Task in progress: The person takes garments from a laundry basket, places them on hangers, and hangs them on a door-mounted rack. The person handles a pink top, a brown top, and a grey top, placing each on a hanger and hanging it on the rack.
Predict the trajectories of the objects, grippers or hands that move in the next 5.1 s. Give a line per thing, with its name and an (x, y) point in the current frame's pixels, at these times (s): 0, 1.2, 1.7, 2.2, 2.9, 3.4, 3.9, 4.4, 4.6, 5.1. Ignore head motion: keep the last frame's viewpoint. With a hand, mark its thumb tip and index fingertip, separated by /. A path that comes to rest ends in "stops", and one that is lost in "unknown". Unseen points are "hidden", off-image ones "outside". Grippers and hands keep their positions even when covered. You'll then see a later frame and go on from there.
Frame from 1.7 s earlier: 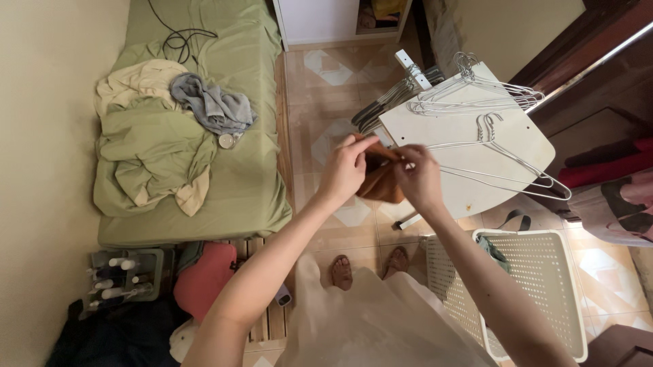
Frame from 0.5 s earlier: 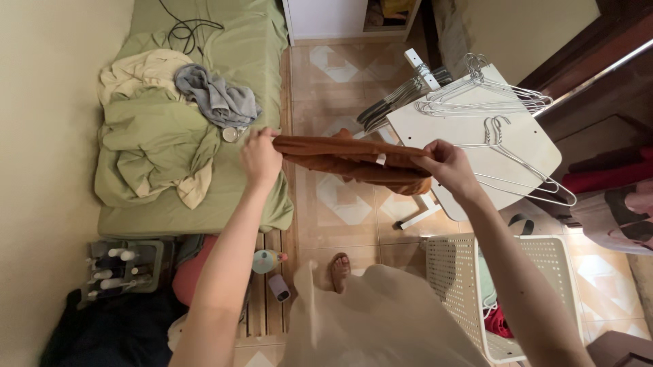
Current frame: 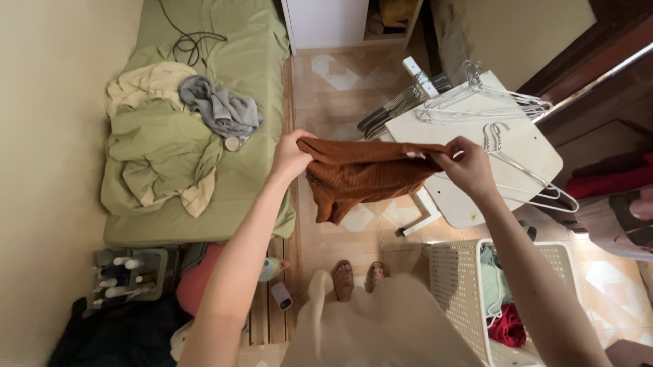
brown beaded knit top: (362, 173) (449, 156) (444, 132) (459, 130) (468, 150) (456, 154) (404, 133) (433, 149) (460, 154) (441, 147)
left hand: (312, 151)/(314, 141) (366, 127)/(374, 121) (361, 117)/(360, 102) (376, 113)/(377, 102) (402, 130)/(421, 131) (402, 115)/(406, 107) (403, 107)/(410, 103) (405, 120)/(406, 108) (429, 135)/(419, 113) (368, 171)/(361, 164)
right hand: (438, 155)/(447, 153) (540, 138)/(530, 129) (525, 121)/(532, 117) (555, 117)/(536, 108) (560, 159)/(544, 148) (527, 159)/(511, 141) (475, 149)/(465, 141) (455, 96)/(449, 90) (459, 95)/(456, 92) (524, 83)/(523, 82)

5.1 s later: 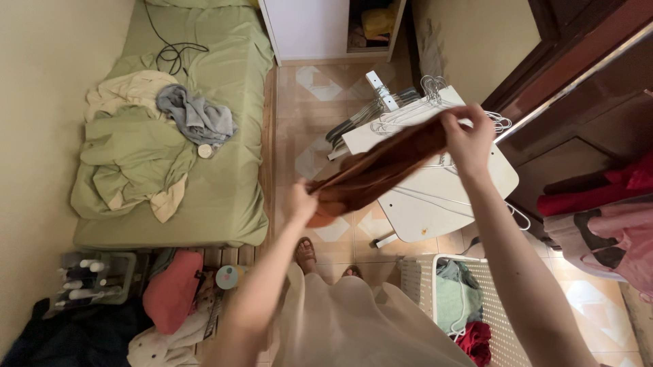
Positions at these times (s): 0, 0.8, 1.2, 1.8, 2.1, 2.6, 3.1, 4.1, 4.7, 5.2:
brown beaded knit top: (380, 170) (364, 182) (360, 170) (368, 169) (364, 181) (374, 169) (340, 112) (351, 105) (337, 113) (343, 98)
silver wire hanger: hidden hidden hidden hidden hidden hidden hidden (422, 118) (410, 124) (415, 109)
left hand: (316, 190)/(311, 182) (277, 162)/(283, 153) (271, 149)/(278, 143) (286, 166)/(291, 149) (337, 167)/(340, 149) (360, 153)/(363, 153) (348, 112)/(346, 115) (357, 104)/(355, 111) (339, 106)/(339, 108) (348, 112)/(348, 104)
right hand: (448, 112)/(448, 110) (466, 157)/(458, 147) (461, 158)/(451, 149) (446, 161)/(442, 139) (428, 141)/(418, 124) (390, 153)/(386, 133) (398, 135)/(398, 146) (400, 123)/(404, 128) (407, 131)/(407, 129) (408, 128)/(400, 129)

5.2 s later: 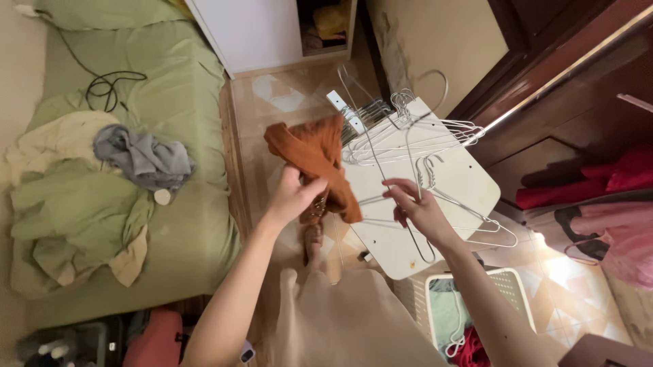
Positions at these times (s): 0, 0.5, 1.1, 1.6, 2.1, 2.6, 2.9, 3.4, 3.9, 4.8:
brown beaded knit top: (316, 163) (388, 219) (347, 193) (348, 231) (330, 229) (335, 204) (335, 230) (327, 225) (330, 233) (315, 206)
silver wire hanger: (398, 163) (391, 182) (365, 176) (353, 188) (362, 189) (377, 187) (367, 200) (360, 201) (356, 204) (373, 198)
left hand: (324, 179)/(323, 168) (372, 206)/(362, 164) (327, 178)/(319, 169) (355, 186)/(364, 161) (359, 185)/(363, 176) (313, 195)/(313, 187) (333, 190)/(328, 199) (320, 182)/(328, 179) (334, 190)/(345, 188) (279, 155)/(286, 152)
right hand: (393, 188)/(383, 183) (368, 207)/(369, 167) (383, 213)/(375, 204) (377, 249)/(369, 223) (379, 236)/(366, 220) (402, 207)/(386, 213) (399, 218)/(371, 213) (396, 221)/(366, 223) (392, 226)/(362, 235) (401, 224)/(379, 234)

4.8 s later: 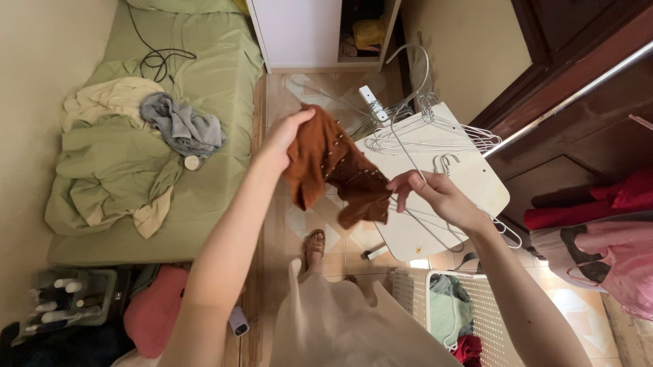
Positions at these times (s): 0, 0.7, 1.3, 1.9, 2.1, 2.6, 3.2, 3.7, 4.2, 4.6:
brown beaded knit top: (335, 165) (342, 161) (361, 177) (390, 118) (380, 113) (370, 155) (373, 154) (380, 163) (370, 156) (380, 187)
silver wire hanger: (390, 153) (382, 147) (380, 146) (368, 128) (363, 123) (354, 125) (366, 123) (377, 123) (394, 124) (408, 154)
left hand: (311, 111)/(316, 114) (336, 110)/(338, 112) (365, 147)/(364, 144) (372, 122)/(386, 124) (362, 107)/(380, 112) (348, 107)/(366, 110) (359, 110)/(379, 114) (373, 115)/(392, 122) (375, 122)/(384, 133) (370, 128)/(375, 129)
right hand: (412, 176)/(390, 190) (414, 166)/(387, 177) (398, 166)/(385, 176) (353, 187)/(368, 185) (332, 182)/(359, 171) (382, 163)/(375, 155) (384, 157)/(381, 149) (374, 162)/(370, 158) (390, 150)/(389, 136) (423, 168)/(407, 170)

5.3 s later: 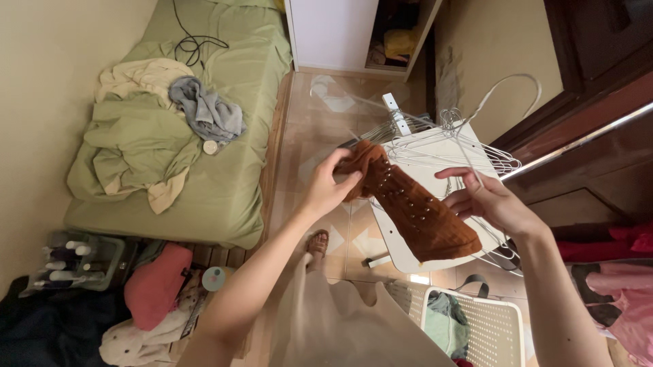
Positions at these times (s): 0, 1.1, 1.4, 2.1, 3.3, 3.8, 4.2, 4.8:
brown beaded knit top: (408, 204) (383, 187) (401, 192) (411, 186) (469, 225) (490, 293) (640, 345) outside
silver wire hanger: (434, 158) (440, 164) (434, 161) (458, 165) (483, 214) (544, 275) outside outside
left hand: (357, 168)/(353, 152) (334, 160)/(335, 151) (344, 145)/(341, 133) (369, 133)/(360, 116) (420, 222)/(426, 227) (565, 344)/(564, 340) outside outside
right hand: (470, 173)/(441, 179) (470, 176)/(445, 180) (468, 170)/(446, 172) (493, 171)/(472, 169) (412, 259)/(413, 246) outside/(550, 358) outside outside

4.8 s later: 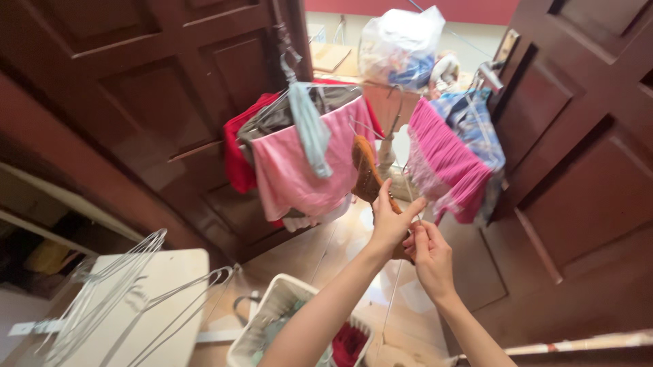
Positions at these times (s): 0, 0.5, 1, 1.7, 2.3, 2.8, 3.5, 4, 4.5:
brown beaded knit top: (369, 178) (445, 131) (405, 165) (411, 199) (426, 161) (444, 134) (453, 125) (451, 138) (455, 156)
silver wire hanger: (388, 158) (456, 121) (412, 127) (412, 156) (440, 141) (461, 110) (480, 93) (477, 108) (462, 135)
left hand: (424, 202)/(388, 178) (469, 156)/(455, 138) (375, 140)/(381, 125) (353, 167)/(369, 160) (459, 167)/(454, 162) (490, 138)/(478, 123) (503, 114)/(492, 108) (507, 135)/(483, 122) (397, 222)/(386, 210)
right hand: (418, 229)/(408, 227) (473, 180)/(463, 173) (491, 133)/(499, 111) (482, 150)/(483, 154) (479, 167)/(471, 170) (490, 145)/(478, 138) (504, 119)/(494, 121) (506, 144)/(498, 140) (476, 227)/(478, 217)

